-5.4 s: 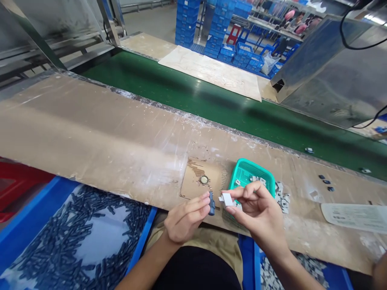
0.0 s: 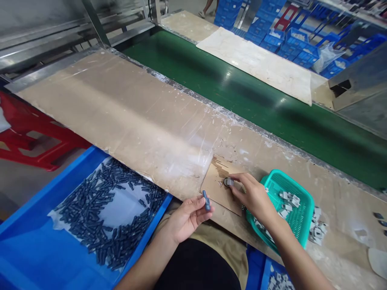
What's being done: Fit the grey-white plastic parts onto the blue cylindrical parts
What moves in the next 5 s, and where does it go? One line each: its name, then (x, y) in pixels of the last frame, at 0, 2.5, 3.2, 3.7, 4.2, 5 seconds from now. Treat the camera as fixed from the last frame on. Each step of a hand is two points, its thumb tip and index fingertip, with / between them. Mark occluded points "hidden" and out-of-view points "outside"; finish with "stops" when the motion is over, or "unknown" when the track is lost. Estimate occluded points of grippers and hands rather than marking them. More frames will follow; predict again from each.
grey-white plastic part: (229, 182) outside stops
blue cylindrical part: (206, 201) (385, 171) stops
grey-white plastic part: hidden hidden (340, 211) (286, 197) (230, 186) (269, 227)
blue cylindrical part: hidden hidden hidden (180, 215) (203, 204) (227, 204)

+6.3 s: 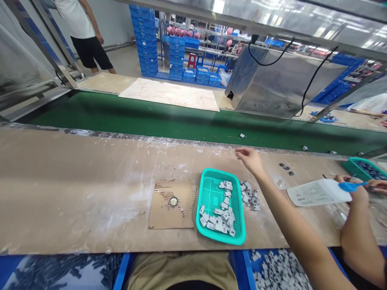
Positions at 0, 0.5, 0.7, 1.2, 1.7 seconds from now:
grey-white plastic part: hidden hidden (222, 184) (189, 196) (170, 206)
blue cylindrical part: hidden hidden hidden (107, 273) (137, 257)
right hand: (237, 154)/(234, 152) (222, 186)/(219, 185) (221, 187)/(218, 182) (192, 198)/(185, 189) (177, 205)/(166, 203)

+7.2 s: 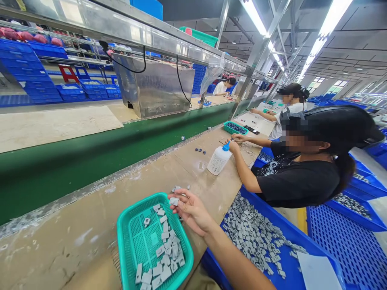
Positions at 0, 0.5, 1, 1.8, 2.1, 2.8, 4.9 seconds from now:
grey-white plastic part: (174, 201) (168, 210) outside outside outside outside (167, 154)
blue cylindrical part: hidden hidden outside outside outside outside (165, 155)
right hand: (179, 204)/(177, 193) (169, 216)/(168, 200) outside/(109, 288) outside outside unknown

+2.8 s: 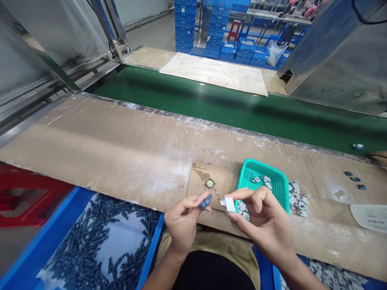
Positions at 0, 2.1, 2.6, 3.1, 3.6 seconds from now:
grey-white plastic part: (230, 205) (332, 139) stops
blue cylindrical part: (206, 202) (327, 139) stops
grey-white plastic part: hidden hidden (299, 190) (245, 187) (211, 189)
blue cylindrical part: hidden hidden hidden (154, 236) (183, 214)
right hand: (230, 213)/(256, 215) (261, 199)/(257, 193) (278, 186)/(266, 179) (243, 184)/(235, 175) (217, 187)/(213, 183)

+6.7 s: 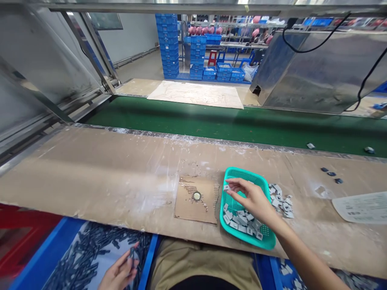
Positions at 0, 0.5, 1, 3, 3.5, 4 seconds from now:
grey-white plastic part: (227, 188) (196, 198) (215, 210) (293, 135) stops
blue cylindrical part: (132, 254) (179, 236) (209, 215) (295, 137) stops
grey-white plastic part: hidden hidden hidden hidden (252, 187) (217, 193)
left hand: (133, 257)/(136, 248) (177, 236)/(176, 232) (205, 215)/(204, 216) unknown
right hand: (229, 191)/(225, 182) (197, 198)/(192, 198) (212, 211)/(212, 206) (248, 203)/(249, 202) (256, 186)/(246, 181) (219, 197)/(218, 192)

